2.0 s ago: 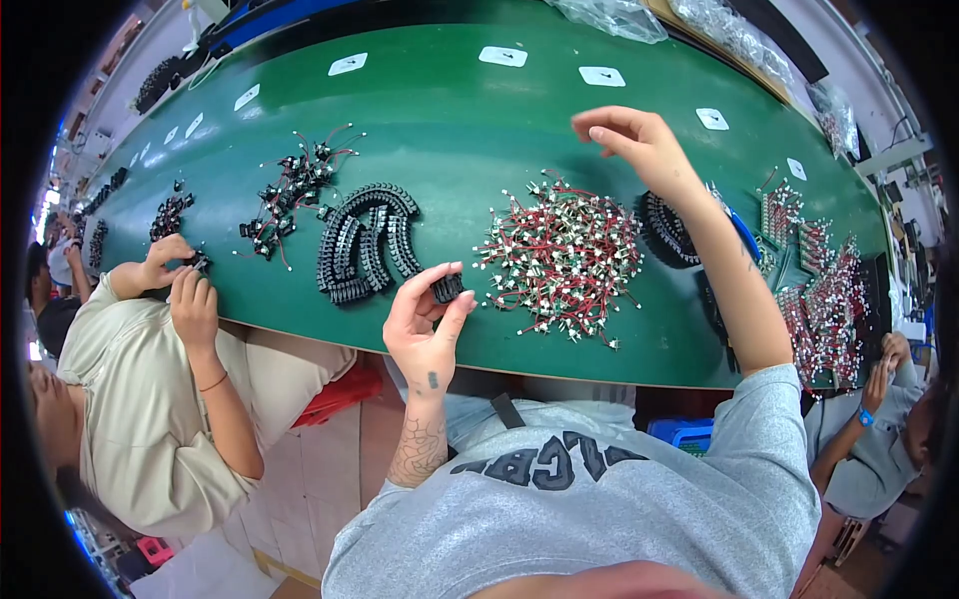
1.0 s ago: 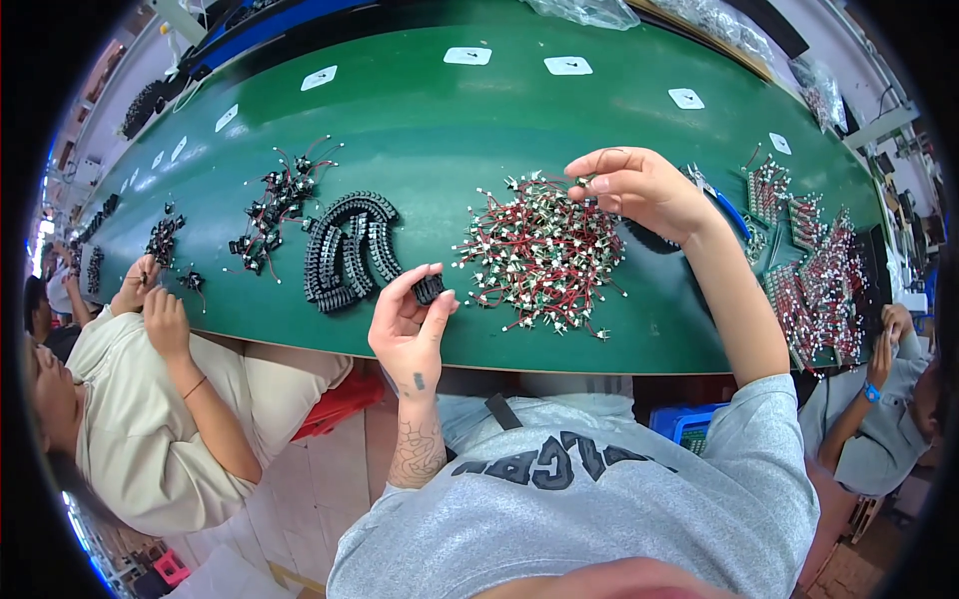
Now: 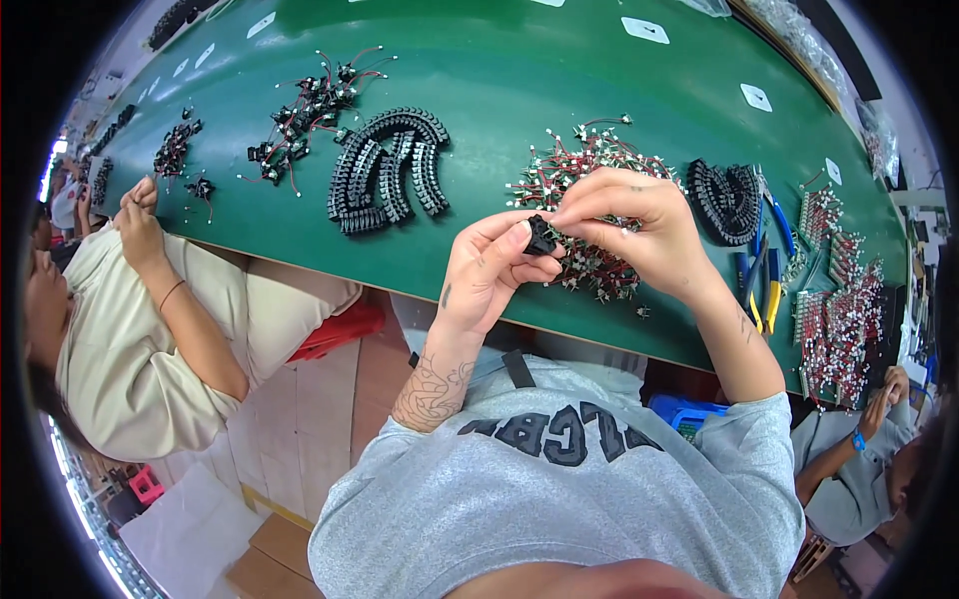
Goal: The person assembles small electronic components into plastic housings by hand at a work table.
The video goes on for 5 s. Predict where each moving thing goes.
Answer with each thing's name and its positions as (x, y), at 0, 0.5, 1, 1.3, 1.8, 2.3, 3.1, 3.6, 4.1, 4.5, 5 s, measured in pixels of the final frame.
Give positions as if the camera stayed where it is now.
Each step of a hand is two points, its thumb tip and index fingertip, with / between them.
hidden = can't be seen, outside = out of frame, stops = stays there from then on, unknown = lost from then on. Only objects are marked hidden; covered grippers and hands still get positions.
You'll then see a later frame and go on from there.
small stack of black plastic housings: (538, 235) (534, 232) (529, 229) (532, 232) (515, 264) (536, 230) (550, 231) (541, 255) (532, 256) (528, 257) (536, 264)
small circuit board with red wire: (577, 229) (567, 232) (559, 236) (540, 221) (462, 124) hidden hidden hidden hidden hidden hidden
small circuit board with red wire: hidden hidden hidden hidden hidden hidden (581, 204) (563, 224) (552, 227) (550, 227) (554, 236)
left hand: (517, 228)/(542, 213) (515, 222)/(537, 207) (518, 225)/(536, 205) (524, 234)/(535, 206) (505, 265)/(526, 223) (531, 240)/(539, 192) (545, 238)/(550, 201) (527, 247)/(547, 229) (511, 245)/(534, 235) (507, 249)/(531, 235) (527, 259)/(544, 239)
right hand: (576, 236)/(563, 226) (569, 227)/(554, 219) (564, 232)/(547, 218) (563, 230)/(549, 213) (476, 118)/(471, 115) (618, 62)/(606, 55) (608, 220)/(600, 206) (572, 247)/(565, 240) (559, 250)/(553, 243) (558, 258)/(556, 252) (562, 262)/(566, 257)

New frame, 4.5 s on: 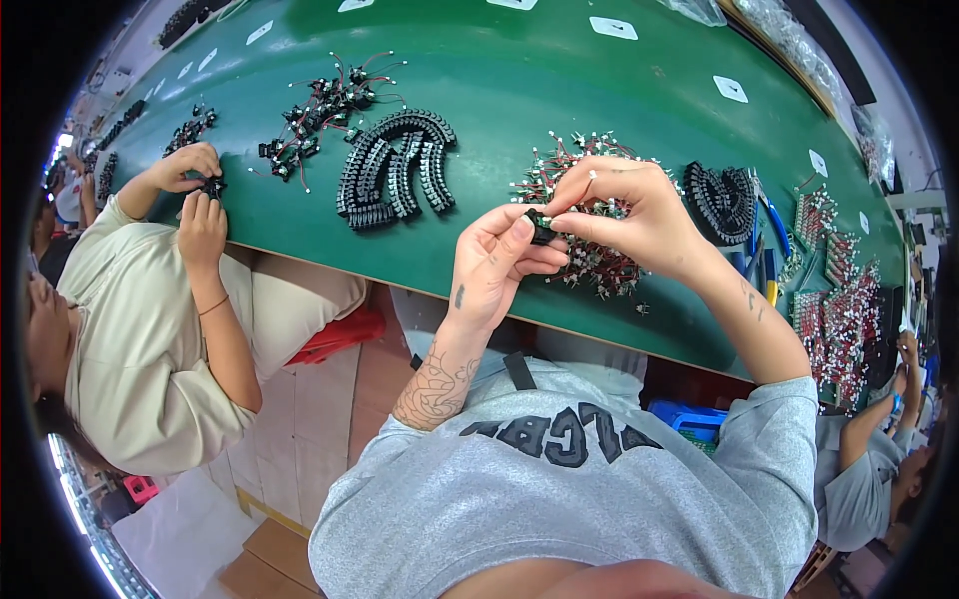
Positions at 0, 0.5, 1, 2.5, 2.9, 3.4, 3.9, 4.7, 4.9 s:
small stack of black plastic housings: (539, 228) (547, 235) (565, 248) (547, 210) (558, 211) (559, 215) (552, 218) (565, 232) (566, 235)
small circuit board with red wire: (559, 207) (558, 214) (564, 216) (413, 64) stops
small circuit board with red wire: hidden hidden hidden hidden (598, 133) (649, 112) (610, 175) (589, 230) (591, 233)
left hand: (521, 218)/(542, 209) (539, 228)/(554, 214) (555, 246)/(566, 213) (535, 211)/(547, 179) (549, 216)/(555, 182) (553, 223)/(559, 186) (555, 238)/(548, 194) (570, 255)/(560, 211) (570, 257)/(563, 216)
right hand: (568, 225)/(567, 219) (572, 231)/(575, 226) (593, 257)/(593, 248) (596, 88)/(578, 77) (613, 124)/(598, 123) (664, 125)/(643, 107) (608, 195)/(595, 179) (598, 235)/(592, 229) (596, 238)/(590, 229)

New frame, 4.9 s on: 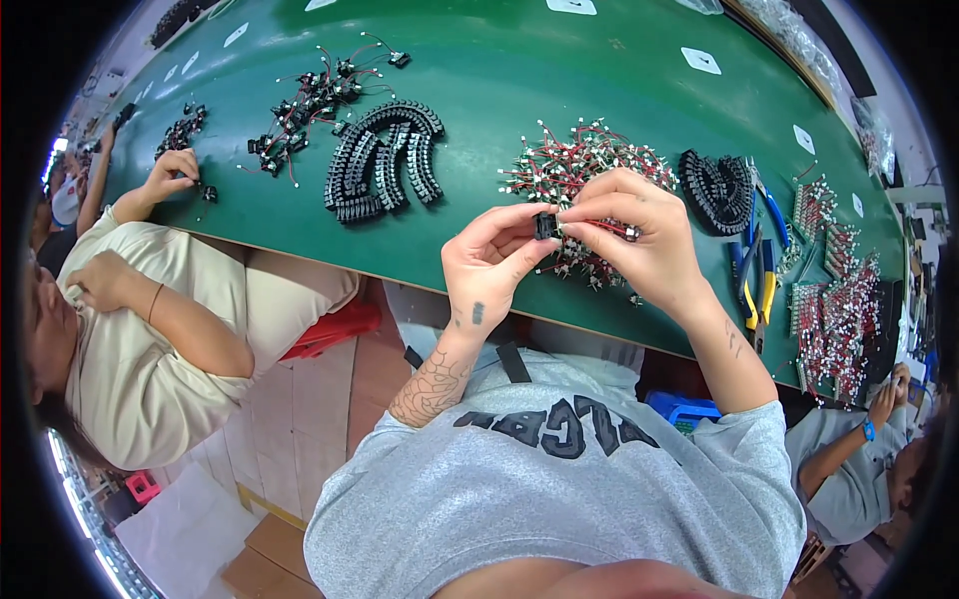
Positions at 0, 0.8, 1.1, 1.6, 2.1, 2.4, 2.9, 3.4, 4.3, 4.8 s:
small stack of black plastic housings: (544, 226) (495, 237) (496, 238) (511, 223) (529, 222) (538, 218) (545, 213) (557, 218) (516, 224) (514, 234)
small circuit board with red wire: (569, 223) (476, 116) hidden hidden hidden hidden hidden hidden hidden hidden
small circuit board with red wire: hidden hidden hidden hidden (585, 95) (623, 75) (693, 93) (678, 131) (544, 210) (536, 220)
left hand: (549, 249)/(540, 207) (496, 263)/(481, 209) (505, 267)/(493, 211) (517, 245)/(507, 195) (542, 246)/(526, 194) (547, 242)/(532, 191) (551, 234)/(540, 187) (563, 237)/(554, 191) (517, 238)/(515, 198) (499, 229)/(517, 204)
right hand: (575, 229)/(569, 219) (492, 121)/(483, 112) (365, 63)/(370, 56) (544, 134)/(539, 124) (591, 104)/(596, 107) (629, 63)/(622, 61) (718, 73)/(705, 69) (687, 133)/(676, 124) (544, 221)/(538, 210) (543, 226)/(536, 217)

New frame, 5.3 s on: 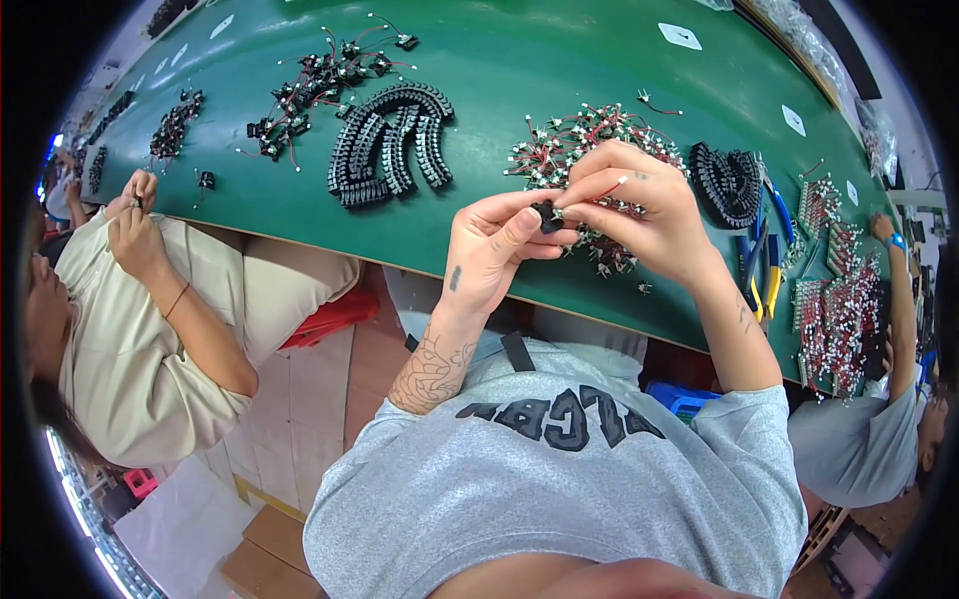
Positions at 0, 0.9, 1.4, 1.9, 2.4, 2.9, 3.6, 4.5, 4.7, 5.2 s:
small stack of black plastic housings: (547, 217) (544, 250) hidden hidden hidden hidden hidden hidden hidden hidden
small circuit board with red wire: (572, 205) (570, 233) (714, 420) (688, 474) (720, 474) (712, 502) hidden (715, 266) (702, 255) (699, 257)
short strip of black plastic housings: (432, 151) (432, 151) (432, 151) (432, 151) (456, 152) (482, 153) (587, 269) (560, 223) (560, 214) (574, 226)
short strip of black plastic housings: hidden hidden hidden hidden hidden hidden hidden (738, 271) (726, 260) (714, 265)
left hand: (533, 213)/(548, 187) (529, 243)/(550, 219) (194, 189)/(166, 171) (384, 320)/(328, 253) (568, 345)/(507, 317) (556, 366)/(489, 341) (594, 506)/(638, 498) (700, 258)/(699, 197) (700, 246)/(689, 192) (693, 249)/(678, 203)
right hand: (577, 216)/(572, 204) (569, 260)/(554, 237) (742, 435)/(728, 422) (707, 486)/(696, 477) (732, 478)/(727, 474) (727, 499)/(730, 495) (640, 524)/(678, 497) (747, 278)/(737, 244) (728, 269)/(721, 240) (719, 268)/(710, 250)

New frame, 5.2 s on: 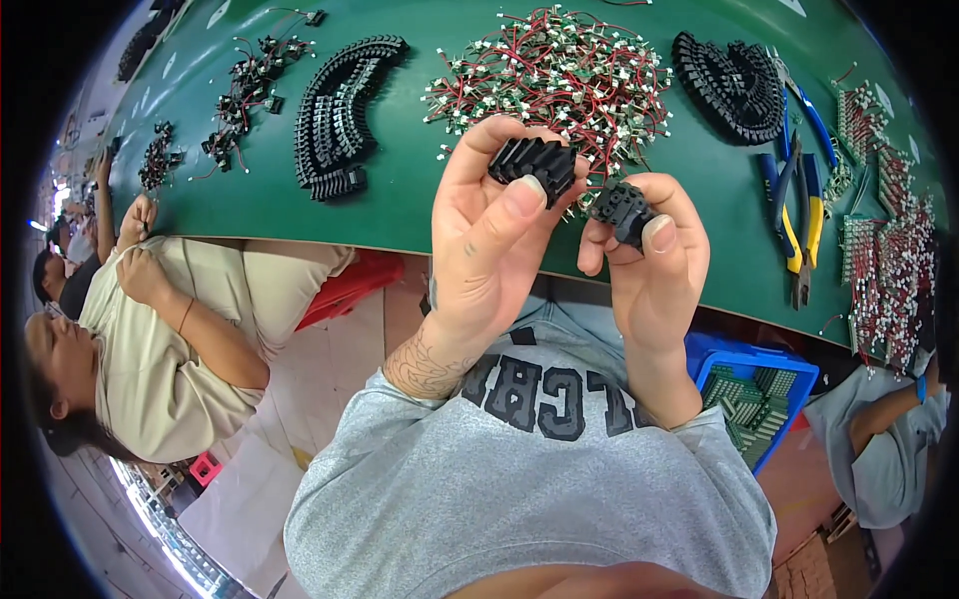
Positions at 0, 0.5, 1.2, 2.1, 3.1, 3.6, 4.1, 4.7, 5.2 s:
short strip of black plastic housings: (535, 166) (530, 220) (563, 225) (617, 243) (556, 208) (551, 188) (561, 206) (560, 235) (583, 237)
short strip of black plastic housings: (625, 214) (642, 233) (619, 227) hidden (622, 241) (625, 234) (626, 248) (642, 251) (661, 263)
left hand: (530, 199)/(507, 117) (564, 250)/(527, 168) (587, 252)/(597, 188) (624, 292)/(655, 199) (583, 263)/(591, 193) (579, 223)/(563, 159) (588, 243)/(578, 147) (586, 279)/(582, 206) (599, 275)/(599, 194)
right hand: (631, 220)/(617, 185) (670, 211)/(629, 225) (612, 219)/(614, 219) (618, 235)/(566, 192) (609, 248)/(588, 217) (581, 259)/(632, 204) (579, 251)/(619, 205) (584, 272)/(619, 211) (602, 282)/(627, 219)

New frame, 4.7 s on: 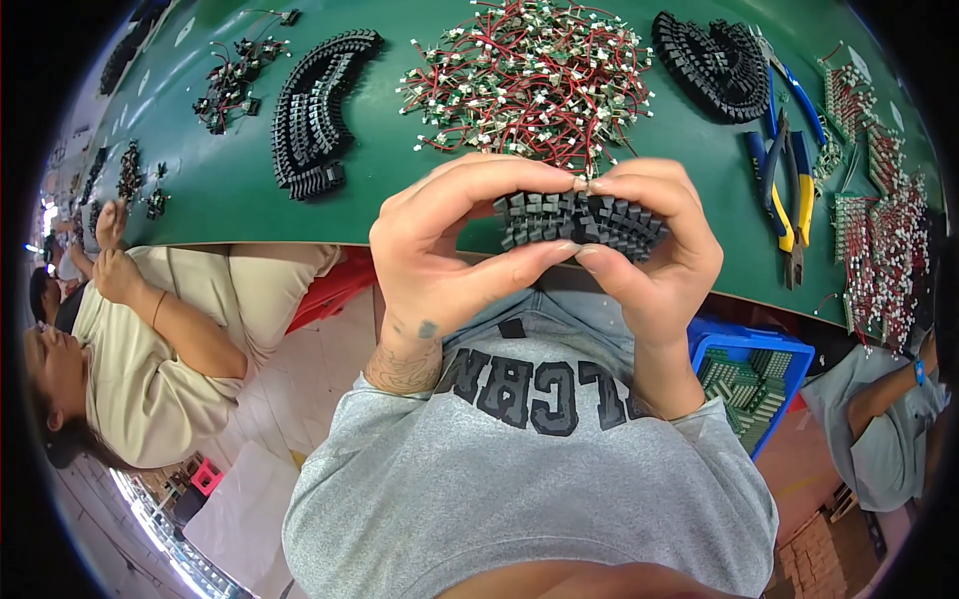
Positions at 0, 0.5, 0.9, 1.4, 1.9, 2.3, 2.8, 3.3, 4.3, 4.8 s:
short strip of black plastic housings: (539, 219) (569, 219) (585, 220) (553, 257) (522, 247) (492, 248) (531, 240) (524, 224) (592, 254) (662, 294)
short strip of black plastic housings: (625, 228) (647, 239) (656, 237) (638, 248) (629, 250) (655, 250) (642, 248) (654, 247) (637, 258) hidden
left hand: (565, 260)/(556, 180) (580, 256)/(574, 167) (589, 260)/(595, 158) (610, 287)/(618, 170) (587, 288)/(568, 160) (588, 269)/(590, 217) (598, 265)/(597, 202) (546, 259)/(556, 140) (574, 299)/(611, 152) (669, 372)/(767, 253)
right hand: (563, 253)/(598, 184) (583, 263)/(607, 193) (592, 257)/(611, 195) (591, 271)/(605, 199) (630, 273)/(616, 195) (617, 291)/(630, 213) (594, 248)/(625, 198) (607, 279)/(631, 210) (581, 289)/(594, 226) (671, 337)/(629, 199)

